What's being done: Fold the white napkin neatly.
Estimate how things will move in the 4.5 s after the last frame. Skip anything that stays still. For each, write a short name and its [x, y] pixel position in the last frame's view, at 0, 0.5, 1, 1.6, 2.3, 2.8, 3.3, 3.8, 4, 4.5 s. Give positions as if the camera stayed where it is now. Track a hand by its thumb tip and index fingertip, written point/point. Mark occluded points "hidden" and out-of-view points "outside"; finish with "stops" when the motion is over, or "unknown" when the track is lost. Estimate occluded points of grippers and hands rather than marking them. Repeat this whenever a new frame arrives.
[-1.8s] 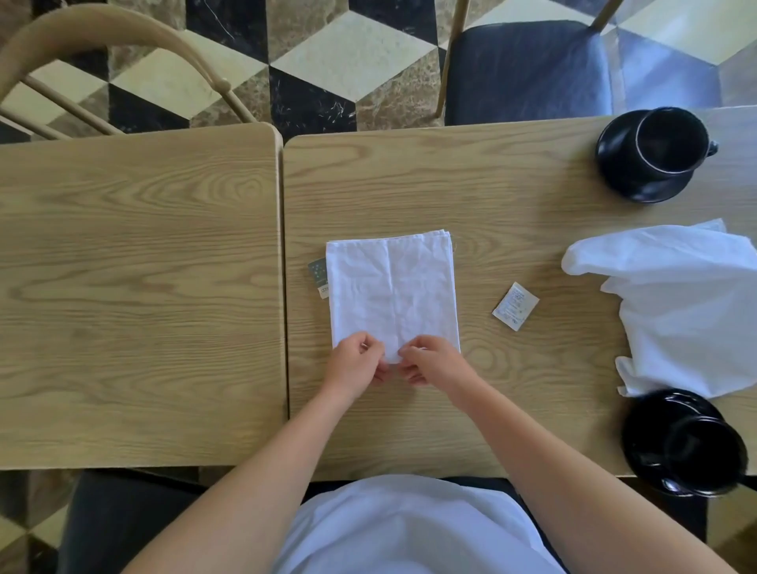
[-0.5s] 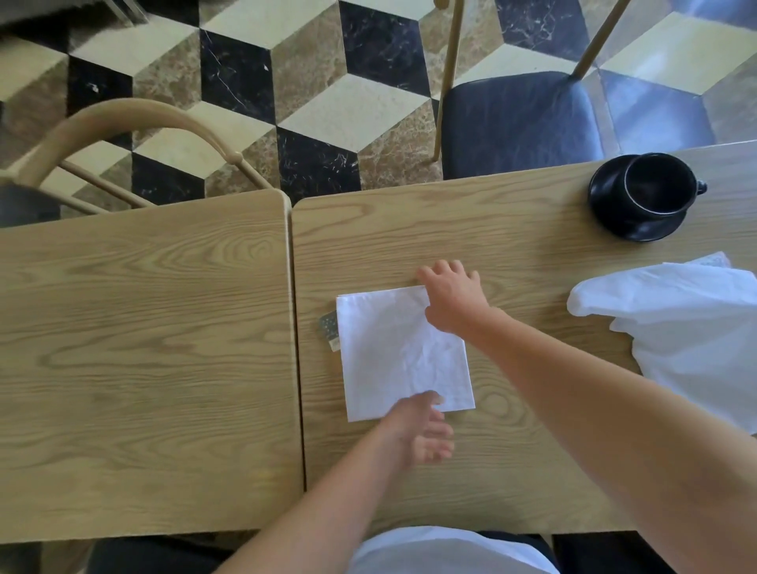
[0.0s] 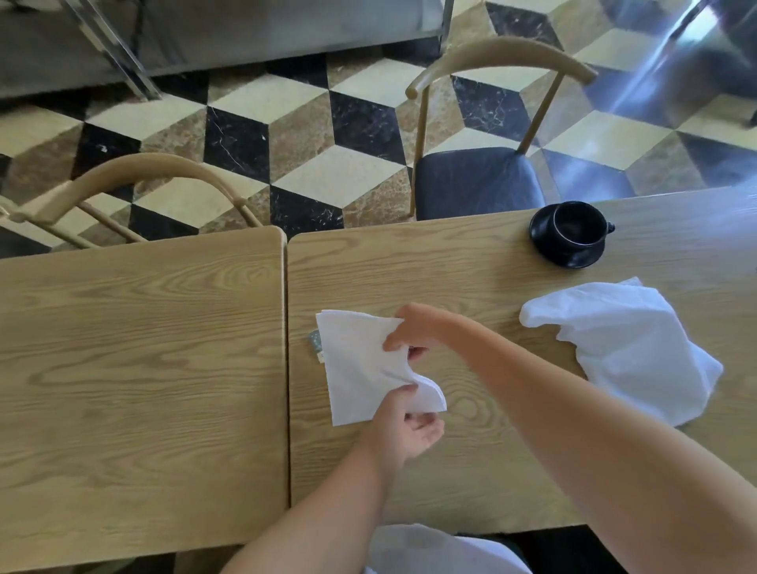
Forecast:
white cloth napkin: [369, 365] [361, 345] [382, 381] [389, 416] [384, 393] [382, 390] [388, 389] [381, 388] [379, 379] [382, 388]
left hand: [425, 386]/[427, 398] [373, 395]/[376, 388] [320, 365]/[328, 378] [351, 464]/[349, 466] [327, 388]/[334, 400] [364, 383]/[366, 385] [342, 382]/[338, 374] [331, 371]/[325, 375] [366, 379]/[366, 390] [368, 377]/[376, 404]
right hand: [390, 347]/[396, 344] [373, 325]/[373, 320] [430, 351]/[431, 360] [446, 447]/[448, 455] [426, 363]/[426, 374] [407, 370]/[400, 373] [430, 370]/[433, 358] [415, 353]/[416, 348] [382, 387]/[380, 396] [388, 374]/[391, 401]

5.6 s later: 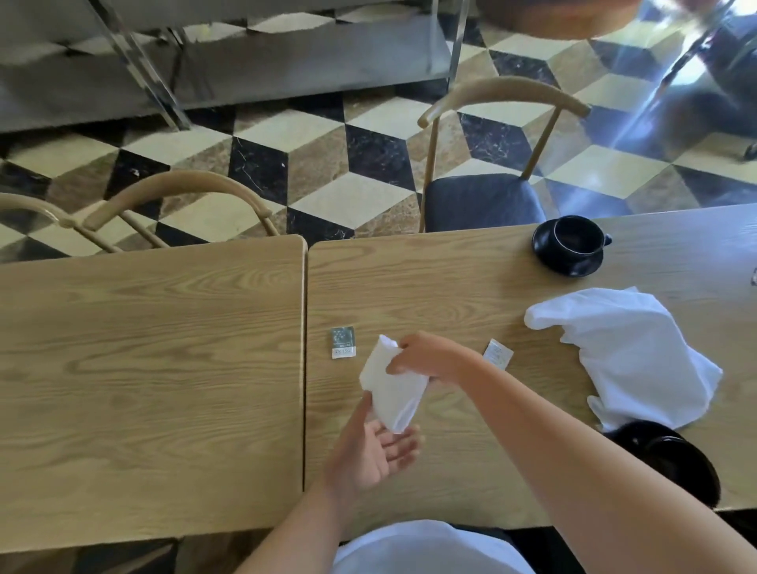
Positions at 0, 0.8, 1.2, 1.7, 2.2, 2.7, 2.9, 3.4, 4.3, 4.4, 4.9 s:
white cloth napkin: [393, 385] [399, 299] [404, 409] [406, 402] [399, 381] [398, 379] [397, 375] [396, 360] [398, 383] [398, 385] [423, 384]
left hand: [378, 391]/[407, 421] [383, 315]/[385, 307] [390, 444]/[371, 421] [392, 409]/[399, 407] [379, 405]/[397, 414] [375, 366]/[367, 379] [383, 370]/[385, 382] [390, 372]/[398, 380] [403, 408]/[408, 417] [400, 407]/[405, 415] [432, 396]/[431, 396]
right hand: [393, 368]/[398, 362] [419, 315]/[420, 316] [426, 443]/[425, 445] [418, 418]/[411, 413] [428, 404]/[411, 405] [417, 368]/[432, 373] [411, 375]/[414, 388] [397, 371]/[392, 387] [405, 366]/[400, 341] [404, 378]/[403, 351] [434, 374]/[438, 370]

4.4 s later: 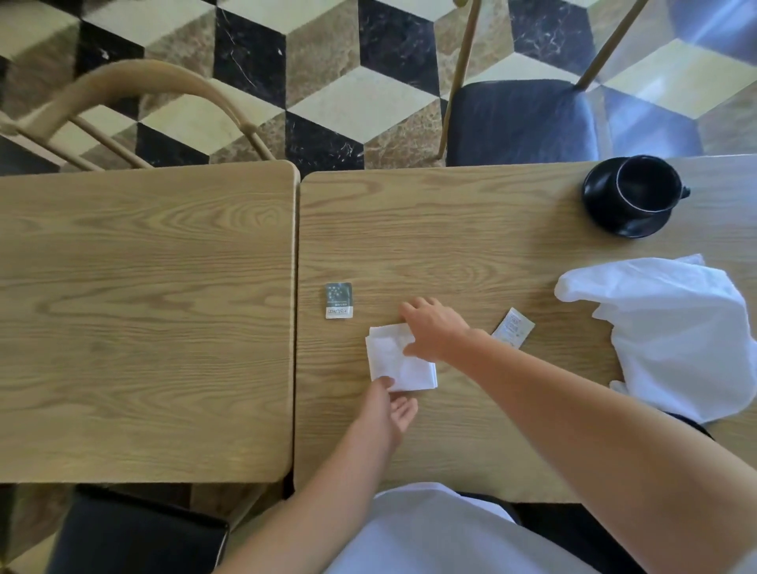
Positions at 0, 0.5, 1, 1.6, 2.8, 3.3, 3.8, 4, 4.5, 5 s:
white cloth napkin: [400, 359] [428, 372] [513, 466] [547, 468] [548, 455] stops
white cloth napkin: [668, 331] [668, 331] [668, 331] [668, 331] [644, 327] [661, 332] [568, 259] [481, 285] [443, 384] [456, 408]
left hand: [400, 383]/[404, 391] [436, 389]/[436, 385] [492, 482]/[502, 448] [519, 479]/[521, 464] [602, 334]/[587, 320] [626, 283]/[631, 290] [497, 251]/[514, 247] [410, 316]/[411, 299] [409, 383]/[419, 356] [472, 365]/[464, 367]
right hand: [407, 350]/[408, 318] [442, 365]/[447, 357] [530, 483]/[521, 464] [575, 483]/[572, 475] [709, 356]/[724, 340] outside [711, 272]/[747, 311] [584, 282]/[590, 310] [425, 388]/[429, 334] [487, 343]/[497, 341]

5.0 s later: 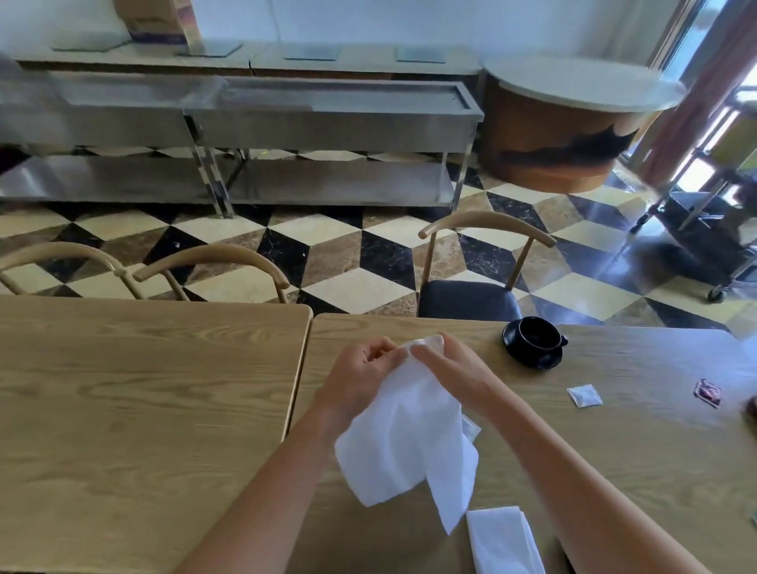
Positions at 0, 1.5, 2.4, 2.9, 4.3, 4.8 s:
white cloth napkin: [409, 432] [371, 410] [406, 377] [396, 324] [389, 294] [378, 405]
left hand: [407, 346]/[406, 361] [383, 326]/[366, 340] [313, 308]/[320, 319] [292, 284]/[313, 286] [274, 264]/[286, 268] [261, 458]/[278, 465]
right hand: [416, 347]/[425, 358] [375, 354]/[395, 342] [494, 321]/[481, 326] [520, 306]/[504, 313] [507, 286]/[495, 292] [489, 467]/[492, 473]

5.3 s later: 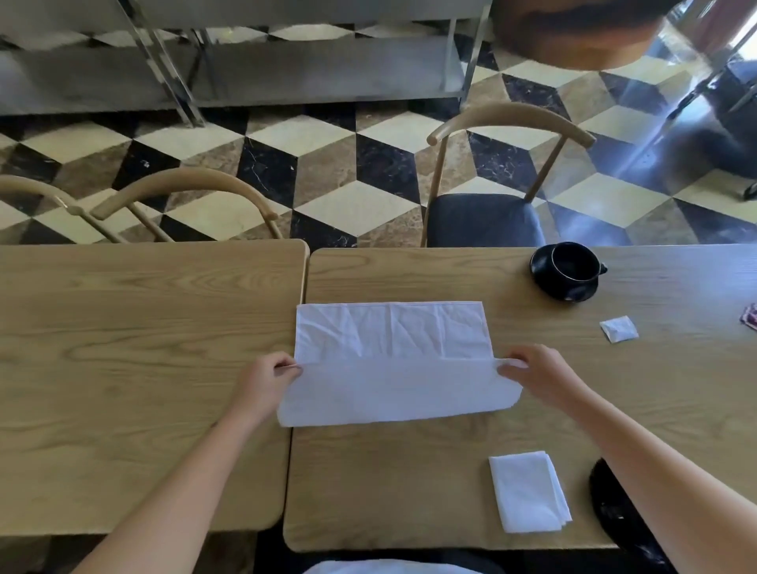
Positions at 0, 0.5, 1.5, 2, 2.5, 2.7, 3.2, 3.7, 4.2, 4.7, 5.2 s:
white cloth napkin: [397, 367] [397, 342] [396, 343] [395, 346] [399, 347] [403, 346] [402, 352] [371, 323] [401, 324] [402, 243] [385, 400]
left hand: [300, 370]/[300, 376] [307, 307]/[306, 309] [383, 347]/[380, 326] [335, 346]/[329, 321] [368, 344]/[355, 323] [405, 332]/[400, 304] [424, 293]/[413, 300] [330, 248]/[332, 254] [336, 233]/[336, 236] [328, 218]/[330, 217] [345, 462]/[342, 464]
right hand: [503, 371]/[511, 377] [481, 315]/[494, 317] [392, 351]/[393, 326] [452, 349]/[460, 323] [467, 316]/[482, 320] [461, 318]/[466, 321] [440, 322]/[454, 329] [439, 284]/[451, 297] [462, 220]/[460, 224] [474, 216]/[464, 215] [453, 461]/[464, 476]

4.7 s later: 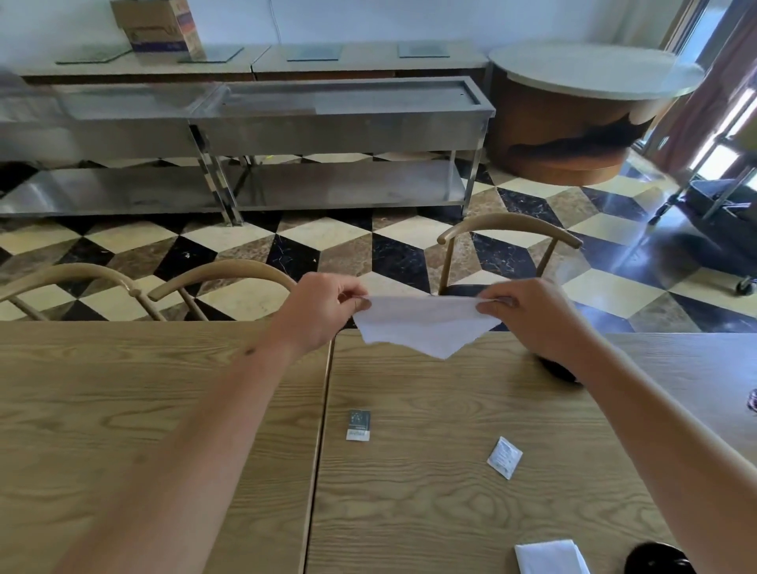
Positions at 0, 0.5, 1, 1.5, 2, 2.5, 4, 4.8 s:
white cloth napkin: [426, 323] [408, 473] [407, 444] [404, 428] [404, 424] [402, 435] [411, 450] [412, 477]
left hand: [368, 302]/[370, 302] [370, 539]/[367, 541] [359, 436]/[357, 447] [362, 391]/[362, 399] [387, 420]/[386, 400] [398, 438]/[392, 411] [368, 480]/[362, 489] [374, 473]/[367, 482]
right hand: [482, 303]/[474, 302] [477, 542]/[489, 557] [456, 439]/[463, 448] [441, 389]/[440, 392] [423, 419]/[423, 399] [417, 445]/[426, 418] [463, 489]/[470, 507] [448, 465]/[451, 469]

